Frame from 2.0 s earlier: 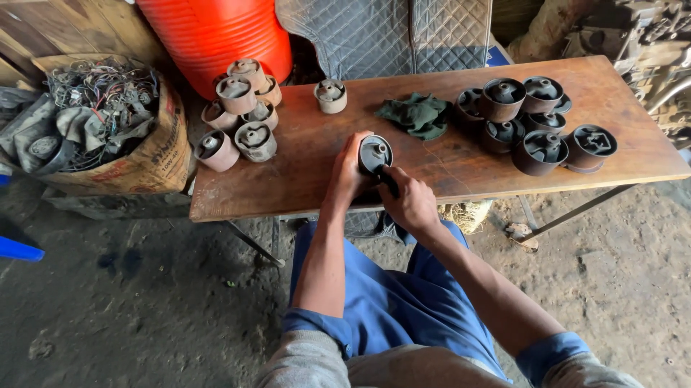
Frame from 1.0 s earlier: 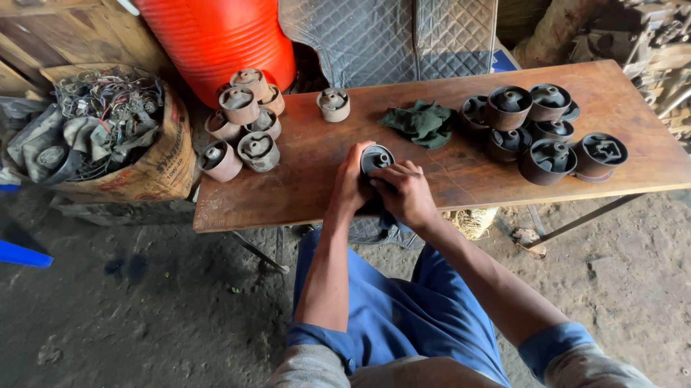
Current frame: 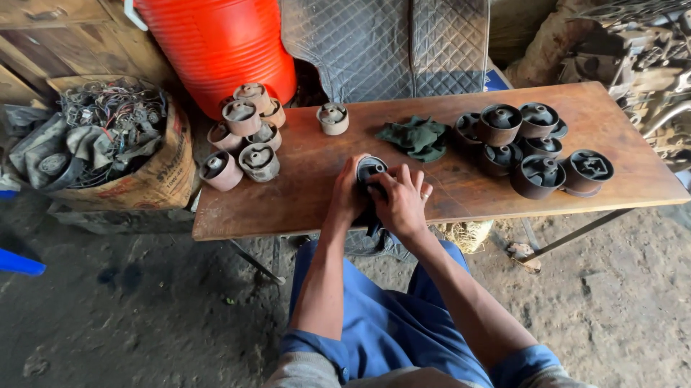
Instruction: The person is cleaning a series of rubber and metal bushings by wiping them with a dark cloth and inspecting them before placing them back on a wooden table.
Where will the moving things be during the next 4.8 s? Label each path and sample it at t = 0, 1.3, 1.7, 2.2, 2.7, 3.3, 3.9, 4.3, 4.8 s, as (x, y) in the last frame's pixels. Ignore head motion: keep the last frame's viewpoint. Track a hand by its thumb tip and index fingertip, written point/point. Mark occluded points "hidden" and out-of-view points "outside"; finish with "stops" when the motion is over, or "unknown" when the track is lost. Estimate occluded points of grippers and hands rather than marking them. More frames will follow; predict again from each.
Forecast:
dark blue cloth: (370, 210) (384, 216) (369, 206) (388, 209) (368, 202) (382, 212) (372, 209) (371, 209) (378, 211)
left hand: (371, 190)/(369, 156) (380, 194)/(370, 155) (371, 180)/(369, 155) (376, 189)/(371, 154) (363, 170)/(368, 153) (373, 182)/(371, 152) (370, 181)/(370, 153) (370, 177)/(370, 154) (373, 189)/(368, 153)
right hand: (369, 191)/(371, 183) (384, 194)/(380, 186) (367, 181)/(365, 175) (383, 184)/(379, 179) (365, 175)/(364, 170) (387, 187)/(381, 179) (381, 183)/(382, 170) (376, 190)/(373, 177) (386, 191)/(377, 179)

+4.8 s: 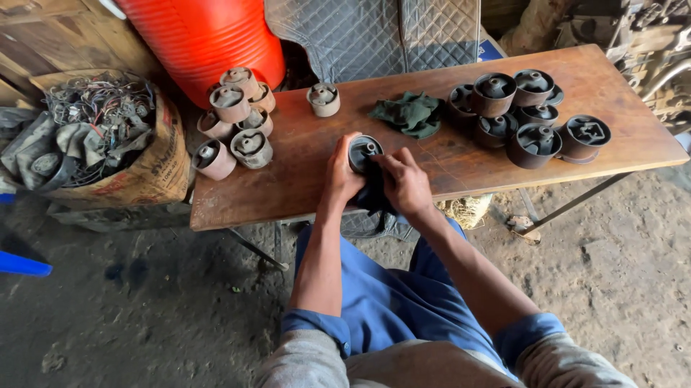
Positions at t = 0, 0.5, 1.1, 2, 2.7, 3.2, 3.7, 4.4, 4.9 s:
dark blue cloth: (374, 191) (367, 193) (377, 172) (362, 174) (364, 185) (396, 173) (382, 178) (394, 198) (388, 194)
left hand: (368, 169)/(361, 132) (365, 166)/(361, 134) (368, 175)/(359, 141) (369, 161)/(363, 135) (368, 153)/(356, 131) (376, 174)/(359, 132) (371, 171)/(359, 132) (376, 173)/(356, 133) (378, 147)/(352, 145)
right hand: (380, 169)/(370, 158) (375, 168)/(370, 156) (364, 145)/(359, 145) (368, 147)/(366, 141) (376, 159)/(379, 154) (408, 143)/(401, 133) (379, 164)/(373, 141) (395, 177)/(389, 166) (390, 179)/(391, 164)

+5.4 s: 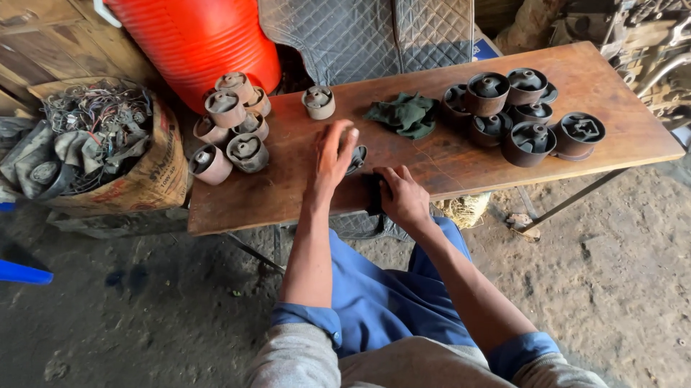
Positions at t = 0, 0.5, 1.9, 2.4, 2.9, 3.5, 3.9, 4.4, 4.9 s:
round metal and rubber bushing: (354, 160) (338, 173) (359, 163) stops
dark blue cloth: (375, 194) (378, 191) (374, 186) (376, 190) (362, 202) (380, 188) (368, 191) (374, 193) (372, 186)
left hand: (355, 137)/(347, 126) (361, 160)/(334, 143) (355, 137)/(362, 143) (351, 140)/(361, 142) (351, 137)/(360, 140) (350, 137)/(358, 139) (348, 134)/(357, 137) (356, 137)/(366, 139) (350, 139)/(363, 140)
right hand: (379, 184)/(374, 171) (386, 177)/(383, 167) (377, 172)/(370, 159) (377, 185)/(371, 170) (362, 179)/(360, 173) (373, 165)/(371, 166) (361, 178)/(358, 171) (373, 177)/(370, 177) (373, 175)/(368, 173)

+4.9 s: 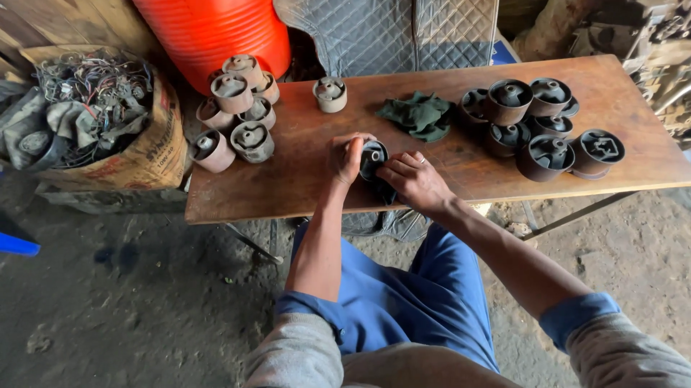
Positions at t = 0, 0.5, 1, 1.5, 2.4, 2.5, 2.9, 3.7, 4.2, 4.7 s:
dark blue cloth: (383, 189) (374, 192) (393, 175) (382, 185) (363, 191) (360, 193) (370, 191) (398, 192) (392, 216) (395, 191)
right hand: (386, 177)/(380, 174) (373, 171)/(373, 164) (412, 145)/(416, 139) (381, 163)/(381, 148) (365, 175)/(367, 174) (361, 173)/(363, 168) (370, 177)/(363, 166) (386, 154)/(378, 149) (374, 182)/(375, 172) (389, 150)/(383, 146)

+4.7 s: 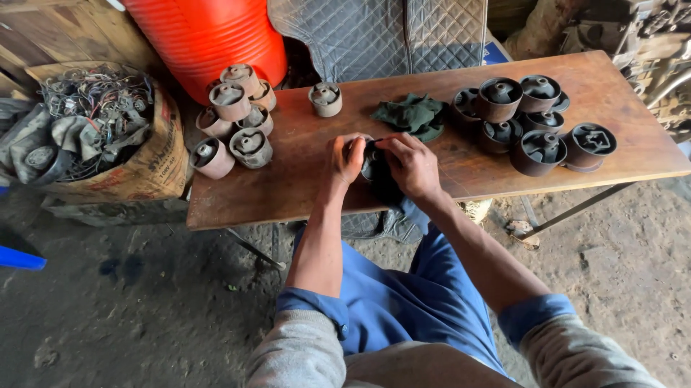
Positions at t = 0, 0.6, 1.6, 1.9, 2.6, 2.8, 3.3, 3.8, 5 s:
dark blue cloth: (392, 190) (390, 184) (394, 183) (403, 195) (376, 158) (376, 161) (401, 198) (397, 187) (398, 200)
left hand: (369, 133)/(371, 141) (373, 132)/(368, 143) (367, 123)/(365, 142) (371, 128)/(368, 134) (365, 130)/(359, 125) (363, 130)/(357, 126) (361, 120)/(366, 132) (360, 122)/(359, 136) (363, 128)/(355, 138)
right hand: (385, 150)/(378, 147) (385, 157)/(376, 145) (384, 142)/(378, 133) (376, 163)/(368, 159) (376, 152)/(379, 143) (373, 157)/(373, 148) (384, 177)/(380, 170) (389, 148)/(389, 135) (377, 149)/(379, 137)

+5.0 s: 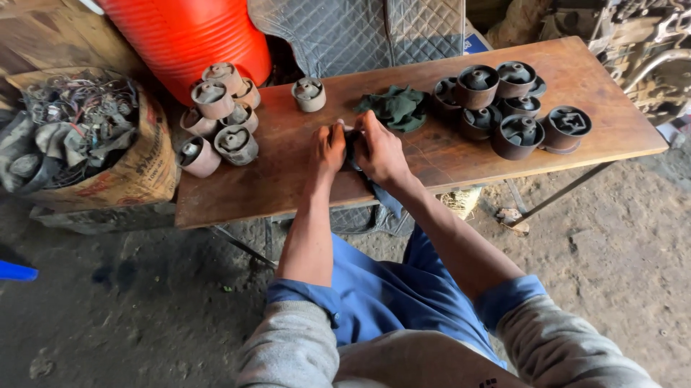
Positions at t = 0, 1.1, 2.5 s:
dark blue cloth: (380, 190) (356, 143) (407, 144)
left hand: (345, 122)/(338, 132) (345, 130)/(336, 129) (363, 162)/(333, 119)
right hand: (357, 141)/(358, 128) (351, 144)/(356, 138) (436, 120)/(441, 114)

